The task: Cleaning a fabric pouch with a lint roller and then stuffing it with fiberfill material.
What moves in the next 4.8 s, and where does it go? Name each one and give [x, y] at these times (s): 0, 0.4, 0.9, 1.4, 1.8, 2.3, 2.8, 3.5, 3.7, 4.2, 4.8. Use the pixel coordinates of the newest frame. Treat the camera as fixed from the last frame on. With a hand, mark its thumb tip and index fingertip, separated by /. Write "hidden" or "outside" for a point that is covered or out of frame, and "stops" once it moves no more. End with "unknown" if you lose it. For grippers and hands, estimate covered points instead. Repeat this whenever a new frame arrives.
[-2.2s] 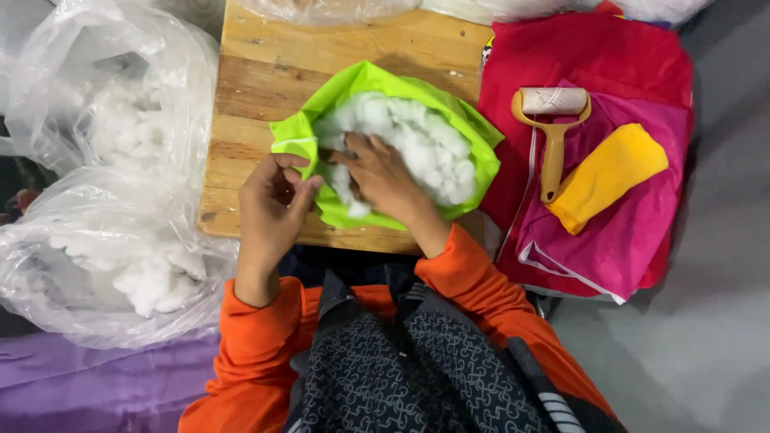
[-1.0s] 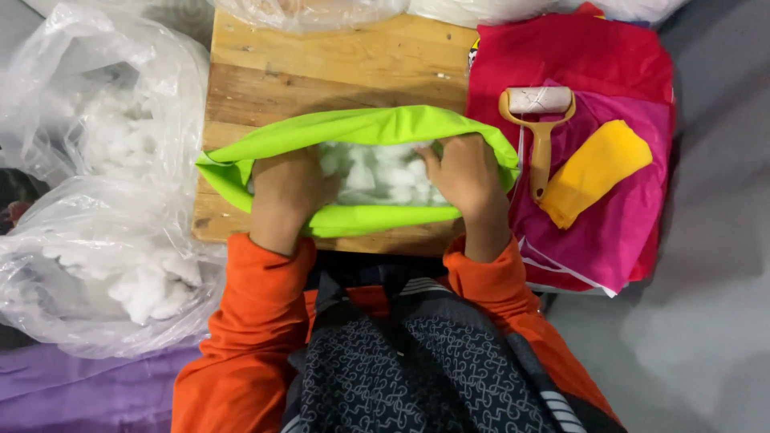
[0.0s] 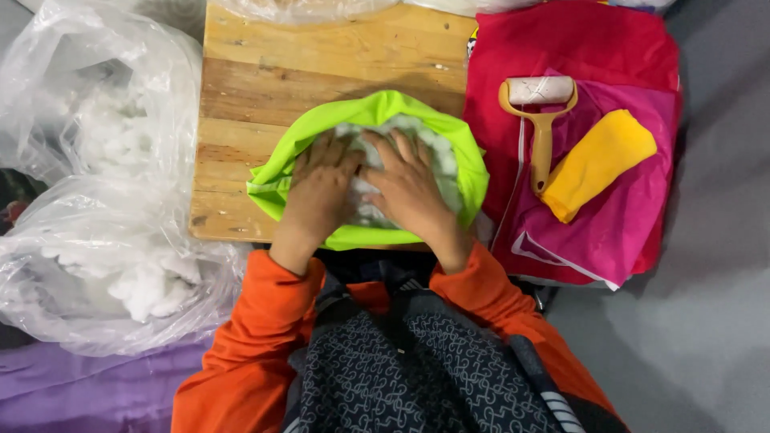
lime green fabric pouch: [371, 170] [373, 165] [380, 152] [364, 160] [358, 172] [367, 183] [368, 174] [375, 177] [377, 177] [399, 175] [404, 179]
left hand: [352, 197]/[361, 155] [313, 185]/[290, 162] [274, 168]/[290, 161] [232, 168]/[243, 153] [229, 182]/[223, 163] [239, 168]/[203, 140] [329, 177]/[335, 174] [369, 158]/[375, 145] [362, 167]/[370, 162] [340, 201]/[316, 169] [311, 193]/[298, 147]
right hand: [371, 195]/[364, 174] [465, 156]/[460, 139] [465, 157]/[454, 152] [468, 153]/[462, 138] [515, 156]/[510, 140] [538, 157]/[533, 141] [398, 192]/[394, 155] [400, 201]/[387, 175] [399, 223]/[380, 210] [388, 183]/[383, 179] [395, 197]/[388, 181]

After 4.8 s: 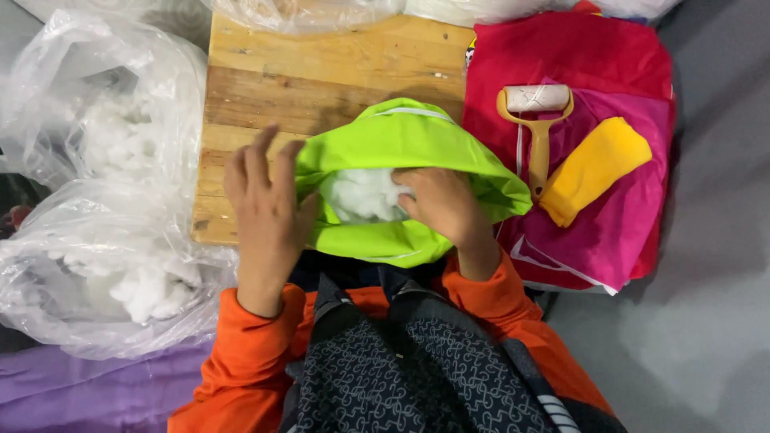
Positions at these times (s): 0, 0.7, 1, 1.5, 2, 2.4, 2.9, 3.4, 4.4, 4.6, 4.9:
lime green fabric pouch: [404, 182] [377, 171] [370, 177] [372, 162] [372, 185] [377, 191] [376, 193] [357, 201] [403, 183] [381, 152] [362, 154]
left hand: [313, 196]/[301, 151] [299, 172]/[303, 157] [378, 211]/[395, 142] [322, 175]/[327, 180] [375, 205]/[381, 152] [350, 223]/[350, 194] [296, 216]/[280, 181] [229, 187]/[266, 163] [57, 144]/[137, 96] [226, 232]/[287, 220] [346, 241]/[342, 219]
right hand: [396, 199]/[389, 184] [434, 175]/[430, 154] [382, 213]/[369, 181] [419, 164]/[427, 151] [405, 206]/[408, 176] [432, 209]/[428, 182] [463, 184]/[469, 140] [462, 166]/[432, 165] outside/[715, 66] [563, 193]/[522, 159] [434, 231]/[429, 194]

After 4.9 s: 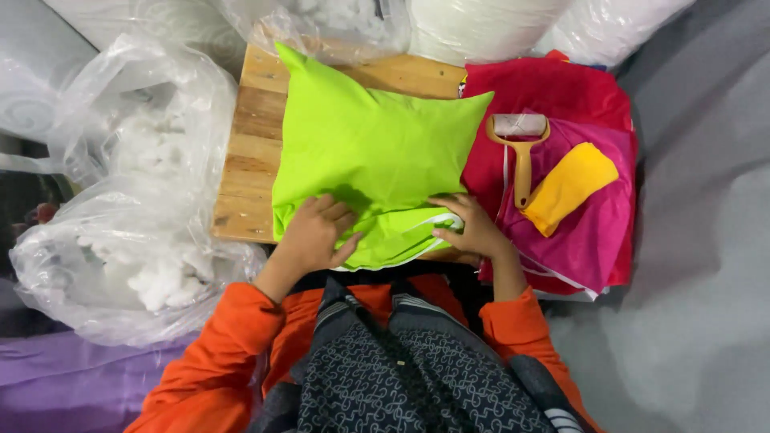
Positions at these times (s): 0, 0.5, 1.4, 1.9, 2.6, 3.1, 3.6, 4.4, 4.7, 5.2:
lime green fabric pouch: [375, 162] [370, 149] [364, 147] [353, 144] [360, 140] [358, 130] [366, 136] [363, 132] [368, 141] [360, 172]
left hand: [358, 237]/[355, 219] [385, 205]/[388, 176] [379, 210]/[379, 185] [394, 159]/[392, 137] [334, 83]/[315, 57] [336, 85]/[315, 56] [327, 86]/[303, 54] [350, 85]/[339, 57] [314, 82]/[293, 59] [308, 194]/[249, 161]
right hand: [435, 233]/[431, 201] [356, 125]/[351, 93] [291, 123]/[285, 103] [390, 79]/[392, 55] [388, 85]/[395, 59] [398, 83]/[404, 58] [411, 82]/[422, 54] [413, 80]/[419, 54] [424, 85]/[430, 63] [431, 192]/[441, 198]

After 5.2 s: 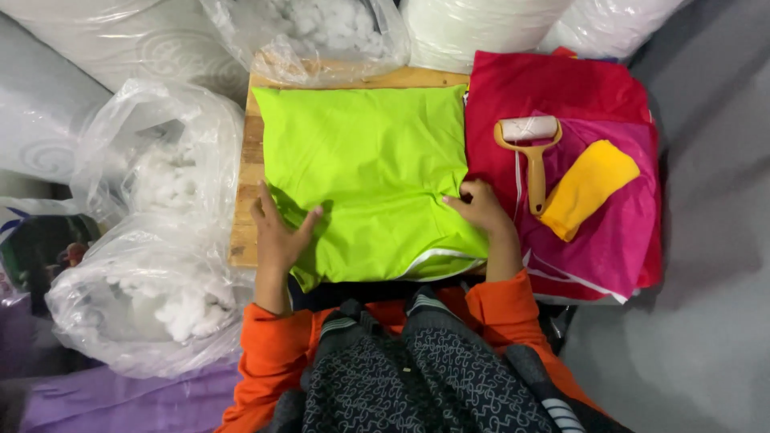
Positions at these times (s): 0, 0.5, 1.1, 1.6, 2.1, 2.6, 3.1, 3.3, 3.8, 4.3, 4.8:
lime green fabric pouch: [371, 183] [522, 102] [399, 154] [399, 149] [394, 148] [394, 137] [391, 131] [393, 135] [393, 129] [394, 141] [394, 150]
left hand: [320, 210]/[261, 182] [412, 267]/[424, 245] [380, 131]/[373, 89] [361, 120]/[354, 88] [360, 116]/[343, 83] [367, 108]/[345, 75] [386, 102]/[374, 70] [337, 89]/[315, 70] [345, 92]/[318, 69] [303, 118]/[275, 98] [402, 242]/[387, 213]
right hand: [445, 197]/[455, 202] [457, 112]/[478, 74] [398, 106]/[400, 74] [357, 112]/[350, 83] [415, 93]/[417, 71] [456, 74]/[469, 47] [387, 106]/[388, 75] [428, 84]/[437, 59] [445, 81]/[456, 55] [433, 96]/[448, 68] [417, 233]/[417, 227]

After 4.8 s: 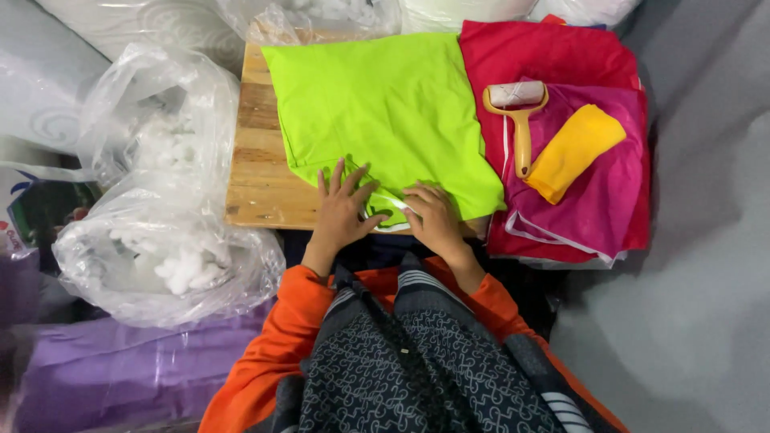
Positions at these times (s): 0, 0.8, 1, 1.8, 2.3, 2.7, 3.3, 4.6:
lime green fabric pouch: [380, 126] [374, 158] [370, 193] [354, 160] [361, 158] [368, 158] [369, 149] [389, 152]
left hand: [387, 214]/[373, 186] [310, 219]/[324, 221] [282, 200]/[314, 190] [220, 162]/[243, 129] [221, 140]/[275, 117] [257, 166]/[267, 137] [293, 156]/[258, 141] [337, 166]/[337, 137]
right hand: [403, 208]/[403, 203] [475, 192]/[467, 180] [467, 181]/[448, 176] [481, 141]/[457, 129] [460, 162]/[463, 134] [461, 137]/[443, 125] [449, 136]/[469, 121] [389, 191]/[377, 179]

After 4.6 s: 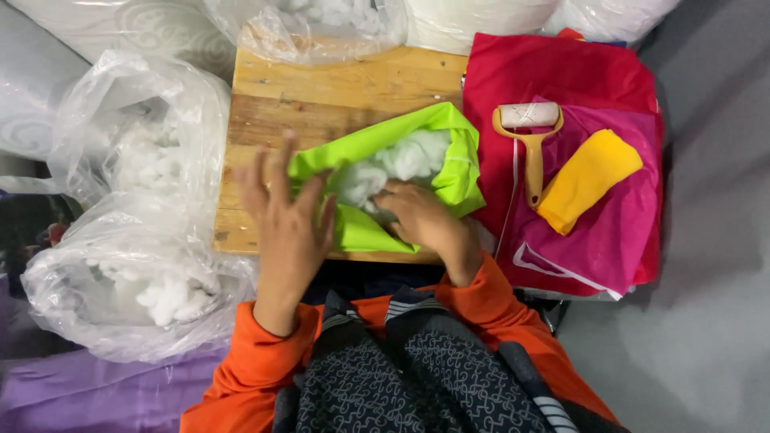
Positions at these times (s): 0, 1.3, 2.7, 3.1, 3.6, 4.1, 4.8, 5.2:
left hand: [336, 206]/[336, 176] [369, 198]/[386, 158] [274, 168]/[267, 147] [308, 183]/[314, 176] [342, 165]/[349, 146] [385, 215]/[383, 164] [242, 203]/[235, 196] [144, 272]/[90, 267]
right hand: [392, 221]/[379, 207] [399, 179]/[404, 142] [364, 187]/[355, 178] [345, 197]/[347, 179] [412, 186]/[409, 149] [412, 174]/[402, 161] [325, 239]/[320, 228] [230, 292]/[215, 288]

